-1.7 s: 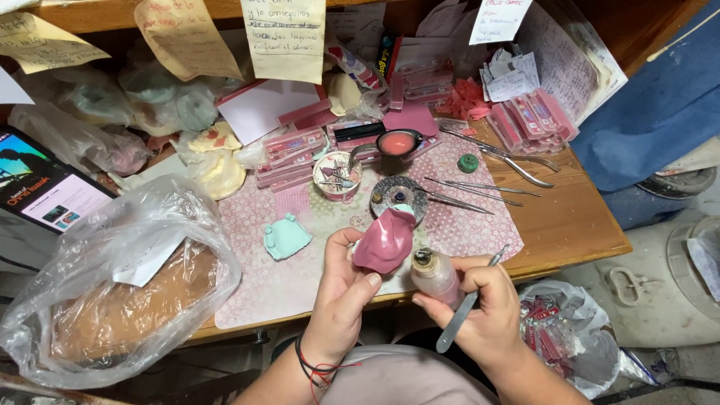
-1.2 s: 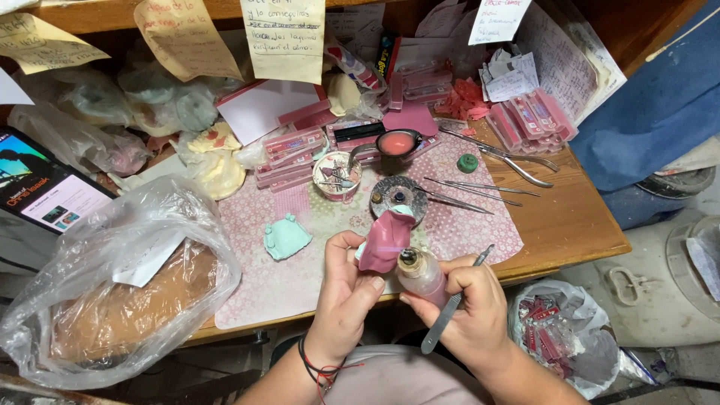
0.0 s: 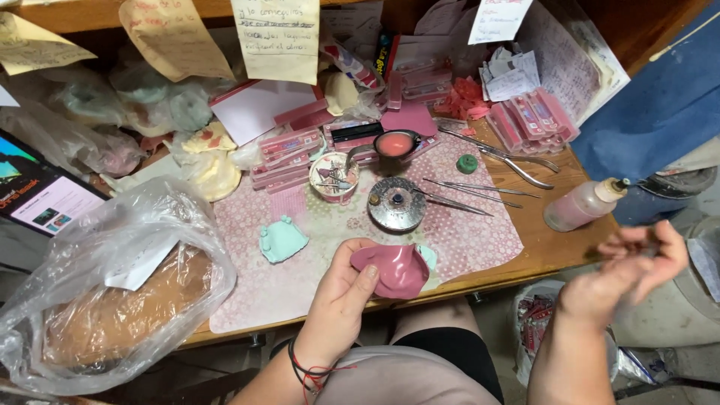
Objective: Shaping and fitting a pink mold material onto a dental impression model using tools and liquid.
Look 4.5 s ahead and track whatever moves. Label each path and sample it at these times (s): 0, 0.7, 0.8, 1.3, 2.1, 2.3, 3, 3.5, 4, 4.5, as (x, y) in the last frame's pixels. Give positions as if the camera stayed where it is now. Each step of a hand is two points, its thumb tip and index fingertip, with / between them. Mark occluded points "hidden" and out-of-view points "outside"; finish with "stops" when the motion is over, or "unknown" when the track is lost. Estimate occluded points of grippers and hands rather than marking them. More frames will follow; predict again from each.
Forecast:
dental model covered with pink wax sheet: (394, 269) (385, 251) (384, 250) (383, 248) (382, 248) (382, 248) (383, 246) (385, 246) (385, 247) (389, 252)
flat-handled metal scalpel: (638, 264) (456, 300) (445, 289) (426, 280) (426, 279) (425, 280) (428, 291) (435, 294) (444, 295) (450, 295)
left hand: (374, 267)/(380, 250) (369, 253)/(374, 236) (368, 252)/(371, 235) (369, 252)/(371, 236) (369, 254)/(371, 239) stops
right hand: (648, 264)/(658, 229) (422, 282)/(419, 274) (415, 278)/(422, 272) (397, 269)/(409, 271) (395, 267)/(408, 269) (394, 267)/(406, 273) (395, 274)/(407, 280) (406, 282)/(418, 289) (416, 284)/(421, 291) (425, 285)/(427, 293)

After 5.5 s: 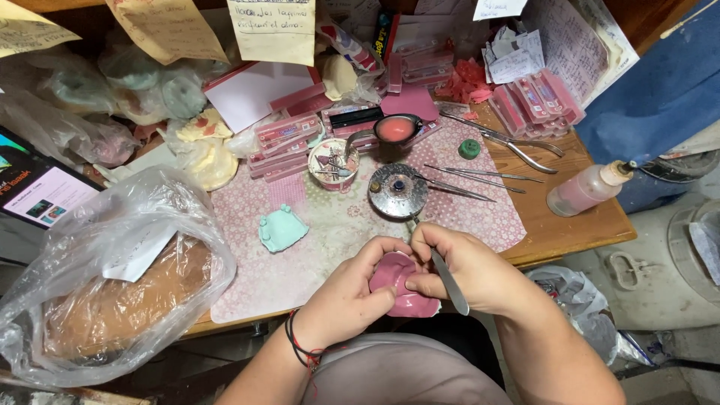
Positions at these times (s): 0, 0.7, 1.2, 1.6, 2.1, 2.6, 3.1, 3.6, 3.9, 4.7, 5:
dental model covered with pink wax sheet: (402, 285) (405, 276) (406, 279) (406, 281) (401, 279) (400, 282) (403, 289) (398, 260) (402, 261) (401, 263) (397, 265)
flat-handled metal scalpel: (442, 270) (449, 263) (444, 269) (447, 265) (438, 268) (437, 269) (443, 265) (460, 259) (455, 260) (451, 267) (442, 268)
left hand: (384, 294)/(411, 257) (400, 284)/(403, 244) (400, 284)/(407, 250) (400, 286)/(406, 249) (396, 297)/(405, 243) (409, 299)/(412, 253) (412, 308)/(415, 261) (397, 278)/(385, 234) (393, 264)/(384, 243) (381, 271)/(354, 263) (376, 266)/(362, 269)
right hand: (409, 284)/(432, 263) (409, 277)/(443, 254) (402, 282)/(436, 259) (404, 284)/(435, 258) (400, 282)/(432, 260) (398, 286)/(432, 262) (410, 282)/(435, 259) (430, 266)/(448, 253) (416, 256)/(451, 251) (417, 261)/(452, 256) (410, 267)/(443, 259)

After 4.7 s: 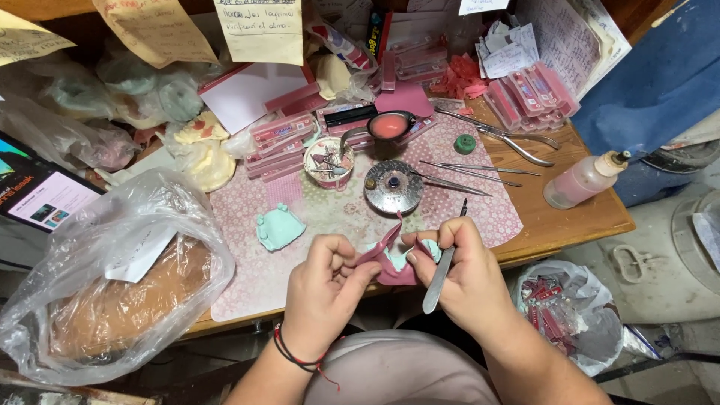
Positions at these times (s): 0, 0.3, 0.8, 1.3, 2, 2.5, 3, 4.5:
dental model covered with pink wax sheet: (396, 258) (392, 260) (388, 266) (384, 265) (385, 265) (396, 273) (404, 271) (393, 270)
left hand: (376, 267)/(350, 259) (371, 261)/(357, 265) (376, 264)/(358, 260) (375, 265)/(358, 263) (372, 265)/(357, 268) (382, 271)/(367, 268) (414, 309)/(410, 280) (395, 282)/(372, 228)
right hand: (412, 256)/(446, 250) (405, 262)/(437, 253) (400, 268)/(433, 257) (400, 258)/(432, 246) (399, 262)/(431, 248) (411, 255)/(443, 261) (418, 249)/(451, 258) (414, 255)/(447, 263)

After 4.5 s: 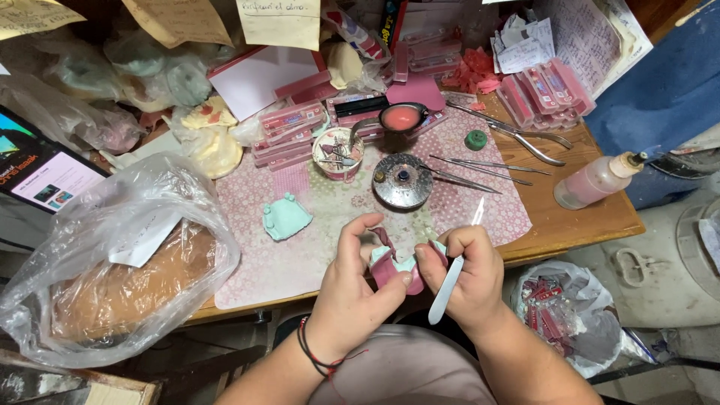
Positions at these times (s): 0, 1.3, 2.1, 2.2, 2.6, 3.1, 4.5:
dental model covered with pink wax sheet: (401, 264) (383, 247) (393, 233) (394, 233) (388, 231) (380, 233) (392, 255)
translucent pink bottle with nozzle: (595, 181) (595, 181) (471, 245) (450, 252) (447, 255) (454, 256) (580, 191)
flat-handled metal scalpel: (456, 266) (594, 261) (501, 261) (480, 264) (475, 268) (483, 270) (448, 252)
left hand: (403, 277)/(381, 221) (397, 259)/(366, 210) (396, 248)/(376, 220) (397, 247)/(377, 221) (394, 249)/(369, 220) (391, 249)/(357, 214) (407, 269)/(387, 239)
right hand: (422, 250)/(456, 259) (604, 220)/(610, 238) (441, 265)/(485, 228) (421, 272)/(464, 229) (418, 271)/(460, 236) (427, 272)/(464, 242) (419, 238)/(447, 245)

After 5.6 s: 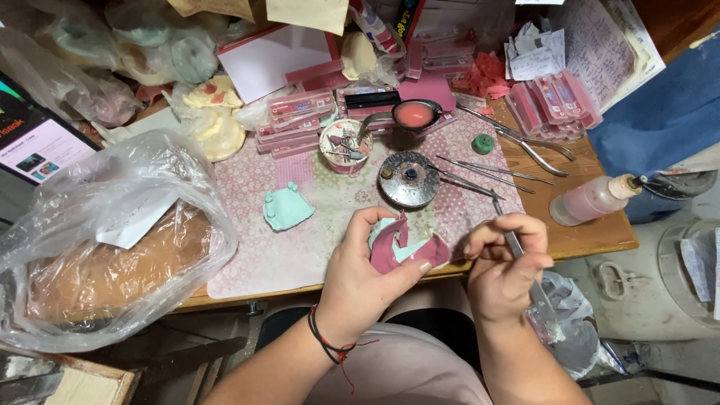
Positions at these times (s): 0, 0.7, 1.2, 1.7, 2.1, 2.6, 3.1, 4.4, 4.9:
dental model covered with pink wax sheet: (405, 247) (398, 244) (397, 246) (394, 246) (392, 244) (391, 241) (384, 240) (392, 245) (393, 245)
flat-handled metal scalpel: (520, 256) (474, 320) (462, 313) (462, 313) (457, 316) (453, 316) (476, 312) (470, 296) (465, 304)
left hand: (425, 262)/(395, 222) (409, 253)/(383, 232) (407, 251)/(385, 233) (404, 253)/(381, 236) (407, 248)/(378, 232) (408, 248)/(379, 228) (401, 245)/(367, 225) (394, 261)/(382, 239) (402, 253)/(379, 231)
right hand: (549, 263)/(503, 225) (433, 286)/(442, 283) (428, 280)/(435, 282) (430, 275)/(443, 289) (432, 281)/(442, 290) (437, 288)/(443, 288) (451, 298)/(462, 299) (429, 276)/(445, 284) (430, 273)/(439, 286)

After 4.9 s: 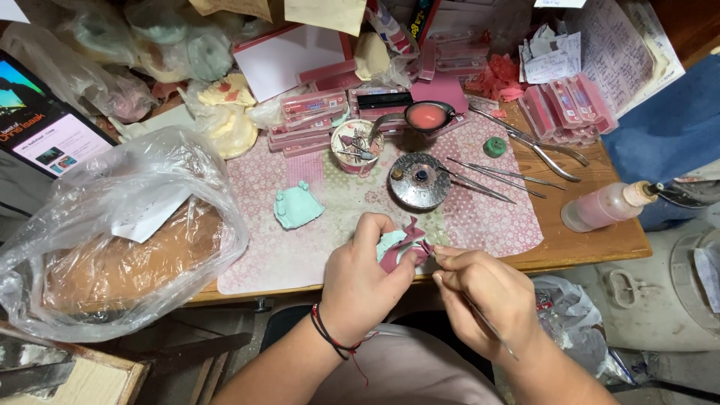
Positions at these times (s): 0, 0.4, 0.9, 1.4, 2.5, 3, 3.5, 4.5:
dental model covered with pink wax sheet: (403, 246) (398, 248) (418, 251) (423, 263) (438, 268) (427, 242) (416, 235) (407, 240)
translucent pink bottle with nozzle: (604, 206) (604, 206) (604, 206) (604, 206) (604, 206) (604, 206) (482, 252) (468, 255)
flat-handled metal scalpel: (475, 307) (513, 290) (482, 275) (494, 269) (493, 282) (631, 249) (507, 288) (493, 293)
left hand: (411, 254)/(388, 231) (418, 255)/(382, 233) (430, 265)/(403, 240) (425, 278)/(411, 203) (434, 297)/(446, 215) (426, 266)/(421, 208) (405, 259)/(419, 197) (403, 264)/(410, 199)
right hand: (440, 275)/(449, 289) (486, 257)/(483, 244) (446, 241)/(484, 255) (443, 243)/(487, 246) (449, 252)/(488, 259) (610, 211)/(663, 231) (457, 278)/(512, 271) (443, 270)/(499, 281)

